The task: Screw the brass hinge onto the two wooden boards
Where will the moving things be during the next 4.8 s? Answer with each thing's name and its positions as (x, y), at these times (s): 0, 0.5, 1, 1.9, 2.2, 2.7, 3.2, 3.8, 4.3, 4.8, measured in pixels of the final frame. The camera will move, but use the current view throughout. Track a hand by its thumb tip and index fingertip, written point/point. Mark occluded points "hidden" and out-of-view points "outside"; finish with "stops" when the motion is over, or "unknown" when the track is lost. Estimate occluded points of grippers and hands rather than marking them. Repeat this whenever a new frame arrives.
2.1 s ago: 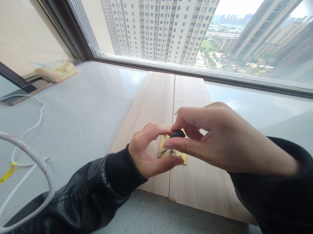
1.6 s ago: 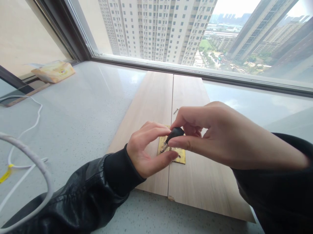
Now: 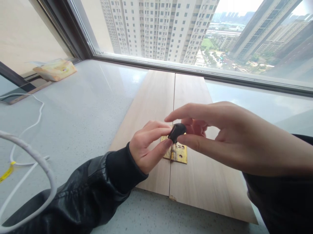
black stubby screwdriver: (177, 133) (177, 136) (173, 133) (174, 138) (176, 136) (183, 140) (176, 142) (178, 142) (178, 141) (176, 139)
left hand: (171, 141)/(179, 135) (178, 149)/(182, 141) (176, 146)/(177, 139) (179, 150)/(180, 140) (178, 153)/(173, 136) (180, 149)/(184, 141) (180, 152)/(175, 135) unknown
right hand: (178, 139)/(169, 130) (172, 145)/(164, 129) (165, 144)/(177, 137) (175, 144)/(168, 142) (168, 145)/(196, 143) unknown

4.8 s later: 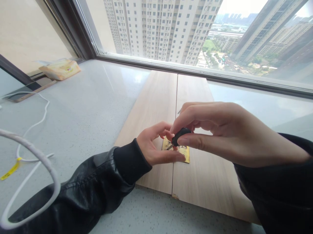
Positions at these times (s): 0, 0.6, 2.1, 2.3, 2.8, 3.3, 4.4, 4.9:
black stubby screwdriver: (180, 136) (182, 133) (183, 132) (187, 135) (181, 137) (183, 132) (183, 135) (181, 134)
left hand: (184, 157)/(182, 138) (183, 150)/(180, 137) (180, 144)/(174, 140) (179, 146)/(181, 139) (174, 136)/(181, 136) (181, 146)/(182, 142) (179, 147)/(185, 138) (180, 147)/(176, 141)
right hand: (178, 141)/(174, 137) (168, 138)/(176, 136) (172, 125)/(210, 137) (173, 134)/(190, 137) (179, 140)/(205, 145) (174, 129)/(207, 142) (185, 140)/(191, 145) (165, 129)/(203, 147)

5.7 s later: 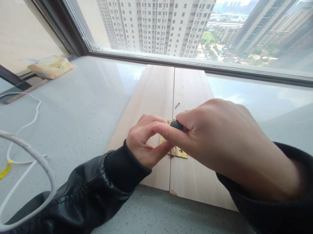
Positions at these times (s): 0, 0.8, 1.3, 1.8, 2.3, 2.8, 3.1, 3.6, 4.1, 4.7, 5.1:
black stubby screwdriver: (176, 126) (177, 130) (182, 130) (171, 132) (177, 129) (179, 131) (175, 130) (139, 107) (140, 108) (164, 131) (167, 136)
left hand: (179, 143)/(174, 135) (180, 144)/(181, 139) (179, 145)/(177, 136) (180, 149)/(173, 130) (175, 141)/(168, 129) (178, 144)/(179, 134) (176, 142)/(173, 136) (147, 112)/(143, 112) (147, 114)/(144, 113) (170, 141)/(167, 132) (175, 143)/(174, 138)
right hand: (162, 125)/(199, 141) (167, 134)/(189, 140) (171, 126)/(208, 139) (171, 136)/(190, 140) (166, 125)/(191, 140) (158, 133)/(179, 139) (166, 133)/(193, 142) (162, 145)/(164, 149) (160, 145)/(168, 150) (177, 120)/(180, 126) (168, 138)/(152, 131)

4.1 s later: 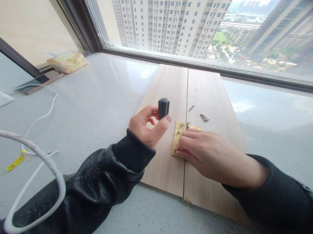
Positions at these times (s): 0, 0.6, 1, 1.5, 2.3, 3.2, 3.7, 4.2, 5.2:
black stubby screwdriver: (164, 109) (192, 136) (199, 143) (208, 143) (207, 142) (213, 147) (214, 149) (203, 145) (211, 148)
small metal screw: (177, 150) hidden hidden hidden hidden (195, 156) hidden hidden hidden
left hand: (171, 116)/(167, 115) (200, 148)/(197, 138) (206, 151)/(203, 145) (202, 151)/(208, 139) (207, 155)/(205, 145) (221, 166)/(208, 146) (224, 159)/(208, 152) (216, 148)/(194, 146) (211, 163)/(203, 147)
right hand: (180, 149)/(188, 156) (219, 127)/(219, 134) (205, 145)/(188, 137) (211, 153)/(215, 147) (202, 146)/(234, 150) (200, 150)/(216, 154) (197, 152)/(242, 167) (215, 139)/(226, 155) (214, 151)/(217, 151)

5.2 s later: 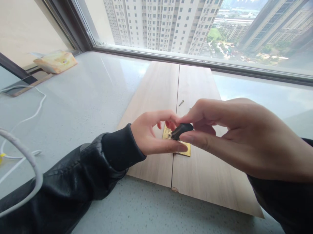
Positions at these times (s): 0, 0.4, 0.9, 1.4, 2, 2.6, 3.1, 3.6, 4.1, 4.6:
black stubby screwdriver: (182, 131) (186, 129) (180, 127) (187, 129) (187, 127) (187, 132) (189, 135) (183, 128) (186, 136) (192, 159)
left hand: (187, 147)/(181, 133) (195, 142)/(179, 136) (184, 143)/(183, 129) (191, 143)/(187, 131) (195, 152)/(184, 125) (190, 144)/(193, 136) (193, 149)/(189, 138) (185, 138)/(188, 133) (191, 152)/(183, 136) (202, 171)/(200, 163)
right hand: (184, 133)/(188, 134) (175, 133)/(203, 136) (179, 129)/(173, 126) (170, 133)/(183, 132) (185, 129)/(192, 129) (191, 136)/(185, 134) (177, 144)/(222, 144) (185, 135)/(181, 124) (171, 139)/(200, 142) (205, 164)/(185, 159)

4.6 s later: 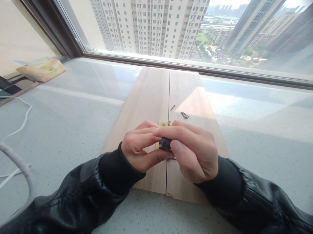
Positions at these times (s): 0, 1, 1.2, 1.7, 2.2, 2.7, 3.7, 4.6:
black stubby screwdriver: (165, 144) (167, 142) (172, 142) (166, 143) (171, 141) stops
left hand: (176, 154)/(174, 147) (177, 150)/(171, 144) (177, 153)/(173, 143) (175, 152)/(173, 140) (176, 150)/(177, 146) (177, 154)/(172, 146) (177, 150)/(176, 145) (176, 151)/(175, 145)
right hand: (173, 144)/(156, 142) (156, 152)/(168, 144) (156, 150)/(178, 143) (161, 147)/(159, 140) (169, 149)/(161, 134) (156, 149)/(172, 144) (170, 147)/(163, 132) (173, 145)/(159, 134)

